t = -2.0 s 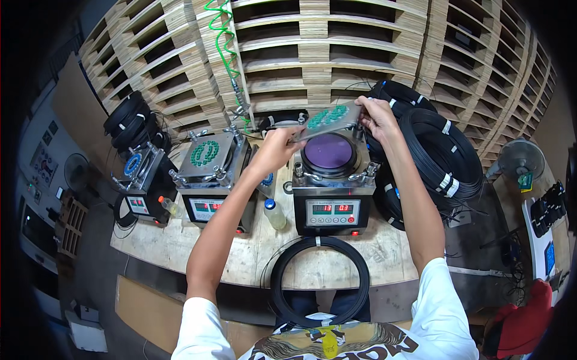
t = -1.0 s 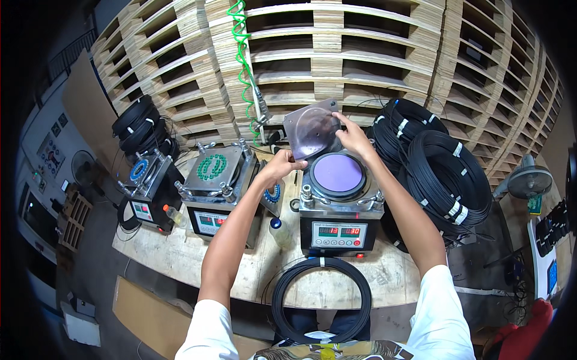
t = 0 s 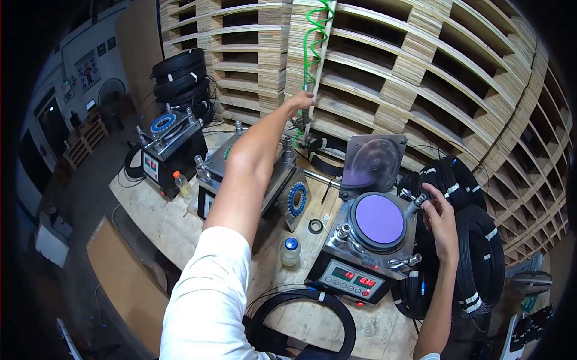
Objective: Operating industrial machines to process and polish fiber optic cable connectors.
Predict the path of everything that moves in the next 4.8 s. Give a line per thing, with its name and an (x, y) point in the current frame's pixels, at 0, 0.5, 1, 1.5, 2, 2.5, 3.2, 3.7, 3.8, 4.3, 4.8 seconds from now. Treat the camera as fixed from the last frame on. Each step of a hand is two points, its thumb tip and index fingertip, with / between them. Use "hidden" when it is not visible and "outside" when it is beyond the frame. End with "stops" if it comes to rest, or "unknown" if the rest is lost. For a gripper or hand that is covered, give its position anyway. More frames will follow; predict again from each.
metal air gun on green hose: (305, 113) (398, 101) hidden outside (469, 330) (494, 237) (507, 285) (498, 310) (495, 316) (497, 336) hidden
left hand: (315, 104)/(317, 96) (365, 42)/(381, 46) (358, 108)/(351, 94) (351, 179)/(340, 181) (350, 183)/(347, 165) (350, 183)/(350, 169) (349, 181)/(346, 169) (378, 199)/(380, 179) (387, 234)/(399, 214) (380, 234)/(401, 239) (379, 214)/(395, 197)
right hand: (425, 203)/(423, 185) (401, 126)/(393, 112) (424, 205)/(417, 182) (407, 244)/(405, 228) (425, 252)/(426, 233) (433, 178)/(433, 155) (440, 215)/(441, 198) (445, 247)/(444, 232) (440, 252)/(440, 235) (439, 276)/(439, 259) (429, 260)/(430, 240)

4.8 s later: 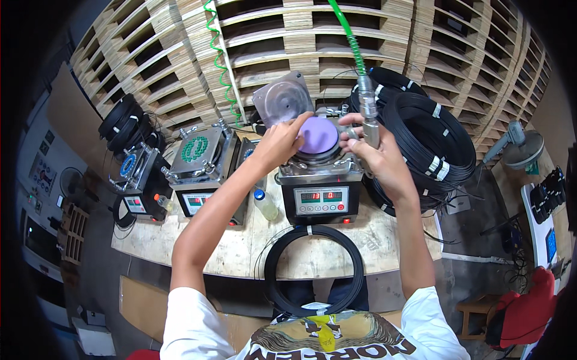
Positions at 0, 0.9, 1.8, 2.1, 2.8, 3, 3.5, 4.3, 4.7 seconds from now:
metal air gun on green hose: (371, 126) (382, 132) (353, 117) (359, 90) (390, 89) (385, 92) (317, 119) (226, 89) (230, 103)
purple polishing pad: (317, 135) (314, 122) (294, 113) (295, 112) (316, 139) (317, 137) (309, 140) stops
left hand: (309, 136)/(315, 117) (318, 145)/(331, 136) (292, 114)/(291, 94) (289, 115)/(291, 96) (306, 155)/(324, 142) (309, 150)/(326, 141) (318, 108)/(320, 99) (228, 72)/(224, 75) (229, 89)/(227, 83)
right hand: (351, 142)/(344, 127) (366, 146)/(361, 128) (351, 134)/(342, 121) (349, 100)/(345, 91) (377, 99)/(372, 82) (372, 100)/(367, 85) (312, 132)/(305, 132) (354, 137)/(348, 136) (357, 140)/(351, 140)

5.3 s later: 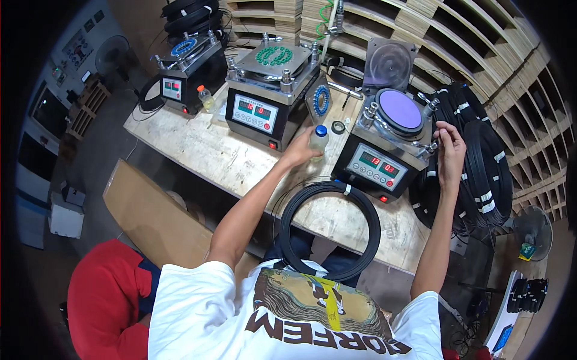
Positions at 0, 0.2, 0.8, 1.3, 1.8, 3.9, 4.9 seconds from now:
plastic bottle with blue cap: (317, 144) (322, 132) (446, 99) (422, 113) (411, 90) (323, 115) (315, 145)
left hand: (321, 152)/(318, 126) (328, 143)/(321, 119) (435, 94)/(427, 66) (373, 78)/(367, 72) (374, 78)/(373, 73) (332, 122)/(321, 101) (371, 82)/(368, 79)
right hand: (441, 129)/(437, 123) (441, 131)/(436, 125) (429, 110)/(438, 90) (437, 132)/(428, 103) (427, 101)/(421, 87) (437, 130)/(437, 120) (437, 119)/(436, 108)

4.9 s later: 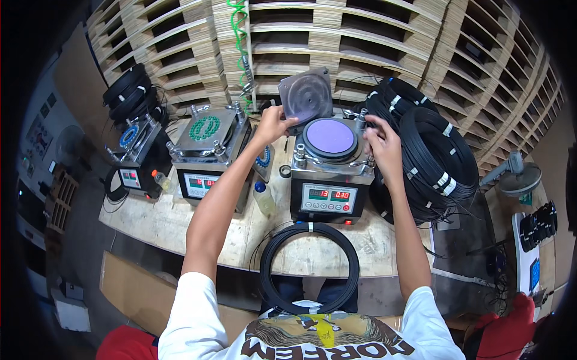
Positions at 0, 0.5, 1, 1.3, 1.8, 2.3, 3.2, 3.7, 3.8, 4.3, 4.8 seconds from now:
square metal fixture plate with green slots: (306, 96) (346, 95) (339, 114) (340, 129) (338, 134) stops
black fiber cable coil with blue connectors: (309, 268) (309, 268) (309, 268) (309, 268) (309, 268) (309, 268) (312, 271) (296, 272) (269, 265) (183, 173) (186, 150)
left hand: (298, 120)/(295, 117) (307, 111)/(312, 103) (311, 113)/(302, 103) (313, 128)/(306, 116) (311, 134)/(305, 122) (305, 136)/(298, 127) (293, 239)/(288, 230) (265, 230)/(259, 214) (239, 218)/(231, 198) (177, 132)/(173, 117) (191, 132)/(195, 121)
right hand: (367, 130)/(364, 120) (369, 87)/(366, 97) (365, 119)/(365, 111) (365, 134)/(367, 125) (361, 140)/(365, 133) (364, 138)/(364, 135) (336, 240)/(341, 228) (336, 227)/(333, 204) (313, 213)/(313, 186) (213, 118)/(222, 113) (229, 129)/(240, 125)

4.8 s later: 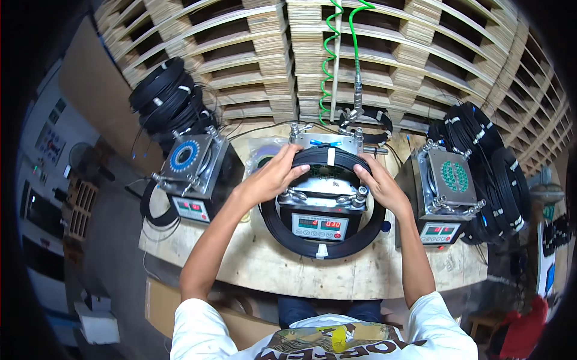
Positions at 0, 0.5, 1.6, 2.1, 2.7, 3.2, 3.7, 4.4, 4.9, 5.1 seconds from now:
left hand: (310, 168)/(304, 150) (317, 147)/(322, 152) (313, 124)/(314, 120) (312, 132)/(314, 128) (312, 135)/(312, 130) (312, 133)/(311, 128) (313, 135)/(316, 127) (321, 135)/(324, 134) (315, 139)/(318, 136) (318, 134)/(322, 134)
right hand: (360, 169)/(361, 158) (362, 150)/(356, 160) (353, 131)/(347, 123) (352, 143)/(352, 142) (345, 144)/(343, 141) (344, 142)/(342, 141) (345, 145)/(341, 140) stops

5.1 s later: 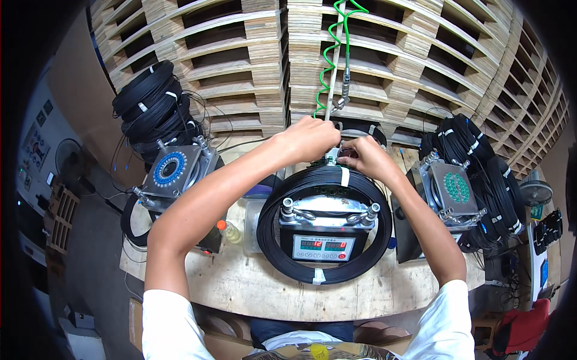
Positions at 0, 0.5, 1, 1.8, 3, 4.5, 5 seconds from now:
left hand: (318, 146)/(322, 146) (321, 150)/(324, 148) (322, 158)/(323, 150) (335, 143)/(335, 150) (333, 145)/(335, 150) (280, 126)/(287, 130) (285, 132)/(291, 133)
right hand: (341, 160)/(342, 151) (341, 160)/(341, 152) (342, 159)/(343, 151) (346, 135)/(350, 139) (366, 134)/(358, 134) (356, 156)/(371, 130) (356, 155)/(370, 131)

